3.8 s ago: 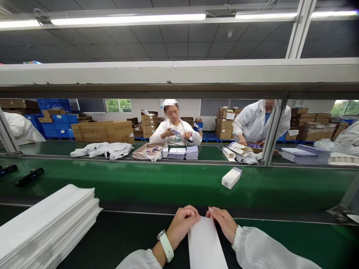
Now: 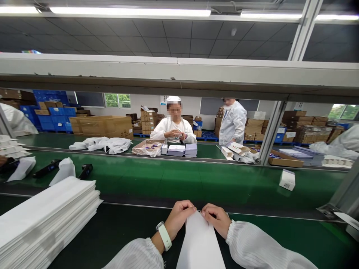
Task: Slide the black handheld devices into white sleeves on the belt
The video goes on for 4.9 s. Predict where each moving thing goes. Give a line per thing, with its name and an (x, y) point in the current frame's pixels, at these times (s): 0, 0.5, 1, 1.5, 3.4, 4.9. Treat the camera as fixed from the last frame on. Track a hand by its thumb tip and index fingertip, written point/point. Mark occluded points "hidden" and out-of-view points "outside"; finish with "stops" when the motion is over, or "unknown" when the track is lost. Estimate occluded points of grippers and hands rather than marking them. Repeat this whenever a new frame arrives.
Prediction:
black handheld device: (86, 172) (86, 172) (86, 172) (86, 172) (141, 160) hidden
white sleeve: (200, 241) (201, 241) (201, 241) (201, 240) (184, 233) hidden
right hand: (203, 211)/(208, 223) (202, 212)/(208, 223) (202, 213)/(208, 224) (202, 213)/(208, 224) (161, 162)/(170, 151) unknown

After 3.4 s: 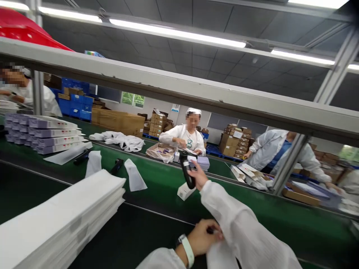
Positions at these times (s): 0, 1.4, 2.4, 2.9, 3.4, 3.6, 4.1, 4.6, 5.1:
black handheld device: (117, 167) (117, 167) (117, 167) (117, 167) (175, 178) (231, 181) (349, 241) hidden hidden
white sleeve: (220, 256) hidden (284, 211) stops
white sleeve: hidden outside outside (233, 265) (239, 265) (241, 266) outside (271, 222) (270, 202)
left hand: (225, 233)/(222, 233) (220, 234)/(218, 229) (227, 233)/(221, 238) (229, 237)/(225, 238) (222, 235)/(220, 230) (228, 235)/(225, 238) (248, 216)/(246, 221) (239, 208)/(235, 197) (218, 230)/(217, 237)

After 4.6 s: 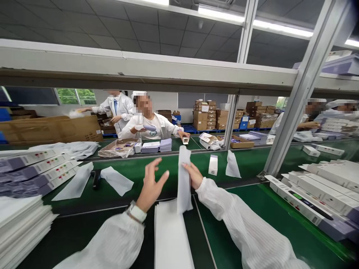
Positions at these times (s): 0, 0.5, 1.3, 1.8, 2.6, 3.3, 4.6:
black handheld device: (96, 179) (96, 179) (96, 179) (123, 172) (174, 162) hidden hidden
white sleeve: (184, 179) (220, 164) stops
white sleeve: (171, 236) (171, 236) (169, 227) (165, 240) (177, 215) (175, 195) (214, 167)
left hand: (168, 178)/(167, 170) (162, 201)/(163, 207) (170, 198)/(167, 205) (170, 207)/(170, 204) (171, 176)/(171, 179) (170, 161)/(171, 164) (163, 203)/(164, 204)
right hand: (183, 166)/(181, 164) (172, 187)/(172, 180) (160, 169)/(159, 172) (128, 177)/(131, 166) (176, 164)/(176, 158) (185, 185)/(169, 176) (166, 204)/(163, 197)

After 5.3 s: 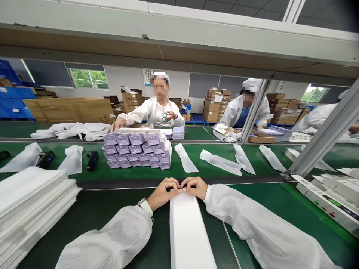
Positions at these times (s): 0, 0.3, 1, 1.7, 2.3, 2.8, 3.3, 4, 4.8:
black handheld device: (92, 160) (92, 160) (92, 160) (92, 160) (120, 155) (132, 152) (214, 159) hidden hidden
white sleeve: (189, 228) (190, 226) (187, 222) (188, 225) (186, 226) (184, 227) (193, 225) (190, 210) (184, 170)
right hand: (184, 190)/(190, 195) (185, 182)/(189, 193) (184, 178)/(189, 193) (183, 178)/(181, 183) (125, 158)/(125, 154) (139, 155)/(142, 141) (206, 157)/(212, 136) (194, 202)/(181, 182) unknown

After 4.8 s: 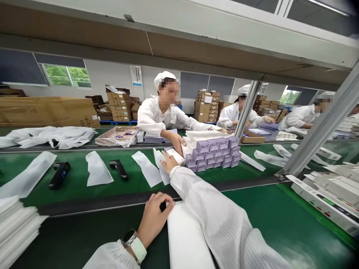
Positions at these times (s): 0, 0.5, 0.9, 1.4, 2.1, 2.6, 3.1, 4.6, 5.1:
black handheld device: (119, 169) (119, 169) (119, 169) (119, 169) (165, 156) (192, 173) hidden hidden hidden
white sleeve: (243, 184) (242, 159) stops
white sleeve: (188, 238) (190, 245) (192, 248) (191, 242) (188, 235) (193, 243) (191, 217) (244, 162) (244, 162)
left hand: (173, 201)/(174, 206) (174, 198)/(174, 196) (179, 200)/(177, 201) (176, 196)/(171, 208) (176, 196)/(174, 202) (177, 188)/(177, 191) (182, 165)/(183, 166) (181, 199)/(177, 198) (184, 195)/(183, 199)

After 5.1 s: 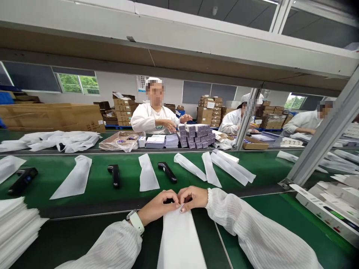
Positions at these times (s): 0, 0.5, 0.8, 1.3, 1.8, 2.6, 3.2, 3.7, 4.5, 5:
black handheld device: (167, 172) (177, 170) (182, 161) (199, 178) hidden hidden hidden hidden hidden hidden
black handheld device: (114, 175) (114, 175) (114, 175) (114, 175) (114, 175) (114, 175) (114, 175) (114, 175) (187, 163) (183, 170)
white sleeve: (179, 238) (176, 224) (187, 226) (207, 267) (207, 250) (210, 183) stops
white sleeve: hidden hidden hidden hidden hidden (177, 221) (175, 227) (177, 235) (170, 237) (177, 245)
left hand: (182, 204)/(180, 208) (181, 198)/(175, 207) (182, 201)/(176, 207) (188, 207)/(185, 210) (182, 179)/(182, 183) (171, 207)/(170, 211) (178, 205)/(170, 211) (178, 207)/(172, 213) (180, 199)/(177, 204) (181, 197)/(178, 202)
right hand: (183, 214)/(182, 211) (176, 172)/(177, 166) (178, 161)/(183, 152) (195, 165)/(197, 155) (194, 186)/(185, 192) (179, 201)/(177, 194) (183, 215)/(182, 213) (188, 213)/(182, 212) (190, 160)/(194, 151) (187, 167)/(189, 152)

